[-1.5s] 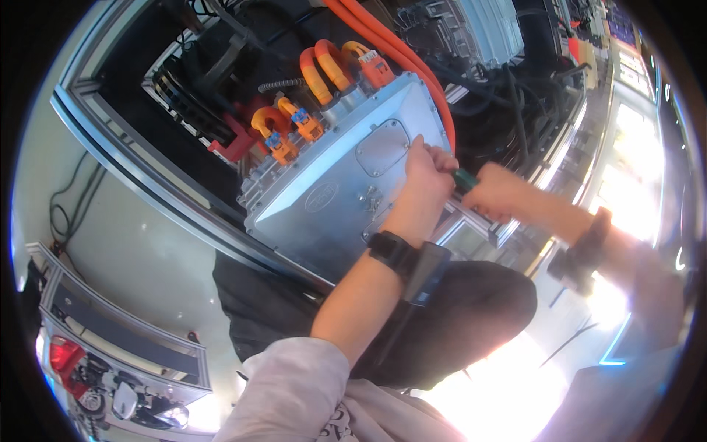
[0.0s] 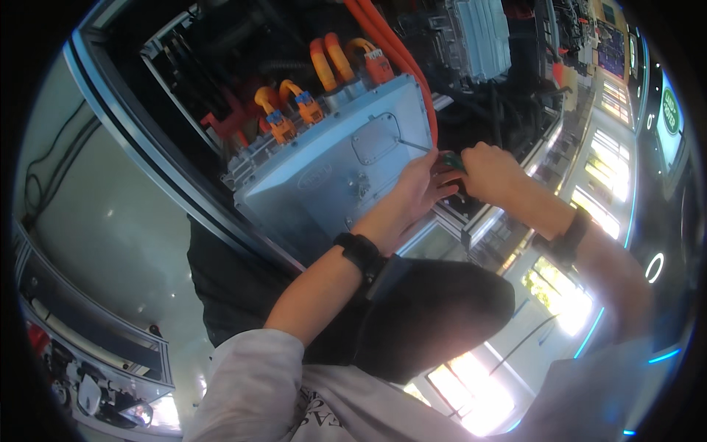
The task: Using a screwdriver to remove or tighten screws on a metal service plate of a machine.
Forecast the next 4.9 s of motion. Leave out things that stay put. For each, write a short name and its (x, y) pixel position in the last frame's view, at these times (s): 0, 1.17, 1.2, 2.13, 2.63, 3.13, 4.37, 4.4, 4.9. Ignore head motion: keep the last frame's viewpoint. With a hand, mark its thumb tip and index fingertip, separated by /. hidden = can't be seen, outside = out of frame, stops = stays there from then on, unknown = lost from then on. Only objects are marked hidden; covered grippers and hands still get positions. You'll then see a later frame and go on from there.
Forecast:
green-handled screwdriver: (447, 159) (460, 139) (461, 139) (454, 158) (455, 161) hidden (458, 174) stops
left hand: (436, 150)/(457, 157) (495, 133)/(490, 113) (493, 133)/(488, 112) (440, 148)/(445, 137) (443, 155)/(455, 130) (511, 128)/(502, 111) (443, 178)/(463, 159) (445, 178)/(460, 157) (491, 174)/(501, 140)
right hand: (460, 186)/(463, 180) (502, 136)/(485, 108) (504, 131)/(486, 101) (477, 166)/(483, 157) (485, 165)/(490, 151) (537, 151)/(513, 107) (466, 203)/(462, 165) (468, 204)/(461, 164) (506, 177)/(479, 136)

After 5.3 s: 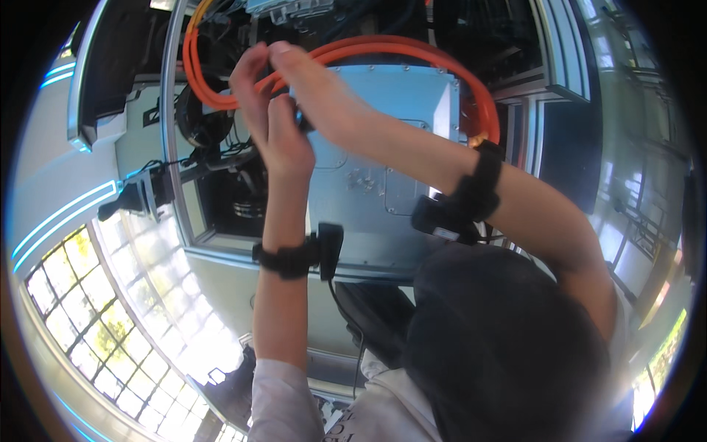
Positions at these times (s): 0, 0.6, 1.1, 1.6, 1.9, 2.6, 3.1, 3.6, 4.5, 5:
green-handled screwdriver: (303, 120) hidden hidden (354, 106) (353, 98) (328, 93) hidden hidden hidden hidden
left hand: (279, 84)/(264, 59) (317, 105)/(281, 91) (323, 114)/(317, 99) (362, 119)/(354, 102) (362, 115)/(353, 100) (364, 108)/(337, 84) (340, 100)/(324, 78) (332, 92)/(321, 77) (321, 92)/(302, 74) (330, 91)/(307, 71)
right hand: (276, 60)/(262, 74) (256, 79)/(283, 70) (308, 120)/(322, 100) (355, 112)/(353, 84) (355, 98)/(351, 76) (328, 94)/(316, 74) (298, 125)/(289, 105) (376, 93)/(352, 70) (389, 110)/(355, 116) (401, 114)/(371, 118)

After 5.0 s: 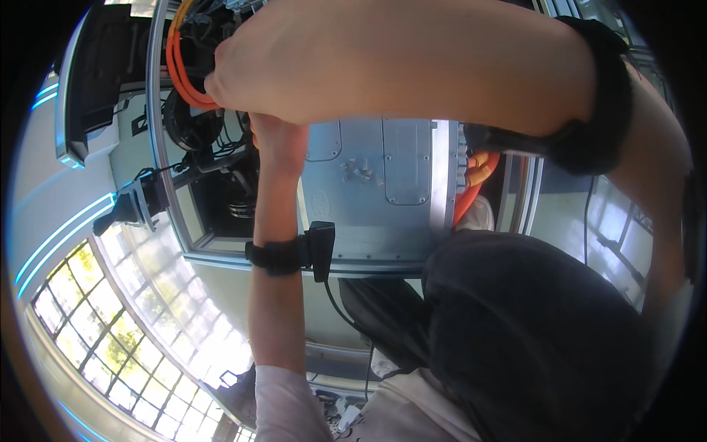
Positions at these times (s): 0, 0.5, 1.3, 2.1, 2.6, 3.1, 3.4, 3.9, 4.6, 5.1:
green-handled screwdriver: hidden hidden (318, 47) (337, 121) (329, 135) (330, 157) (379, 142) (374, 140) (349, 144) (352, 141)
small silver screw: hidden hidden (331, 105) (344, 168) (339, 169) hidden hidden hidden hidden hidden
left hand: (309, 81)/(285, 64) (340, 117)/(329, 105) (337, 107)/(329, 102) (343, 170)/(338, 163) (342, 172)/(337, 166) (356, 154)/(380, 139) (373, 133)/(391, 128) (368, 131)/(387, 130) (350, 131)/(363, 118) (347, 135)/(360, 125)
right hand: (376, 95)/(345, 103) (333, 78)/(321, 73) (345, 25)/(388, 11) (344, 124)/(355, 97) (344, 136)/(348, 105) (347, 158)/(352, 130) (389, 149)/(393, 125) (365, 147)/(391, 154) (343, 177)/(353, 171) (369, 170)/(371, 159)

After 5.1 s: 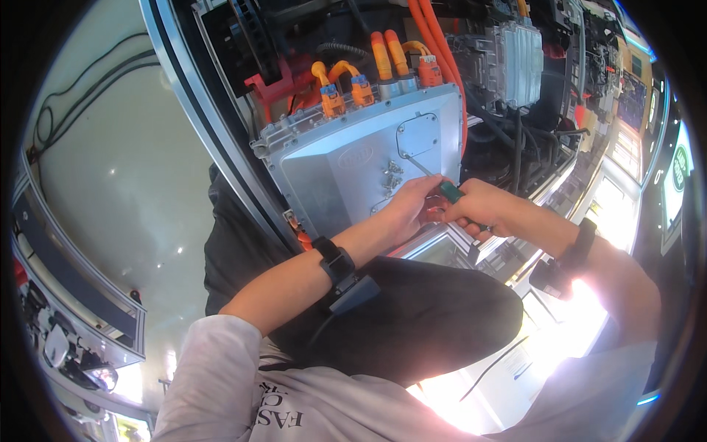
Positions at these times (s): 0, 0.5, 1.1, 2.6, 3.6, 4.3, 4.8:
green-handled screwdriver: (449, 190) (451, 195) (450, 193) (461, 207) (462, 196) (472, 201) (478, 197)
left hand: (440, 175)/(452, 187) (443, 174)/(448, 191) (450, 177)/(453, 194) (488, 213)/(498, 189) (477, 215)/(474, 208) (469, 204)/(469, 191) (465, 203)/(475, 189)
right hand: (447, 219)/(456, 219) (442, 215)/(456, 222) (459, 195)/(460, 214) (481, 194)/(472, 196) (477, 224)/(485, 227) (470, 216)/(478, 215) (483, 202)/(493, 198)

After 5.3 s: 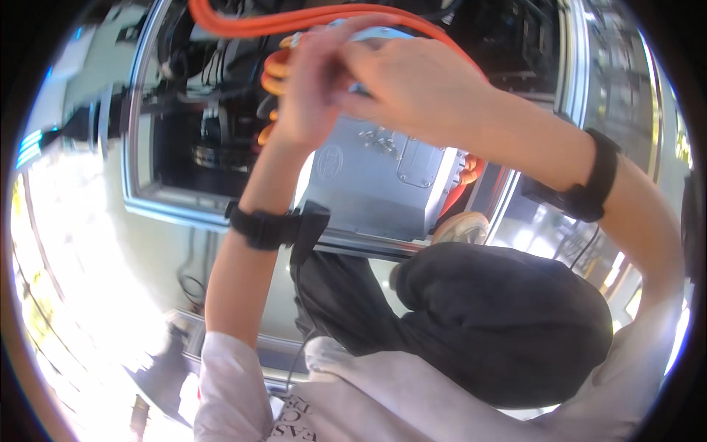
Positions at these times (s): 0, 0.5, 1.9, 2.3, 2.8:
green-handled screwdriver: (353, 88) hidden (320, 147) (300, 133) (359, 110)
left hand: (313, 29)/(386, 21) (275, 68)/(298, 21) (274, 134)/(275, 85) (275, 156)/(286, 105) (378, 129)/(310, 67)
right hand: (356, 100)/(364, 75) (293, 70)/(298, 43) (360, 42)/(308, 5) (319, 80)/(311, 31) (370, 8)/outside

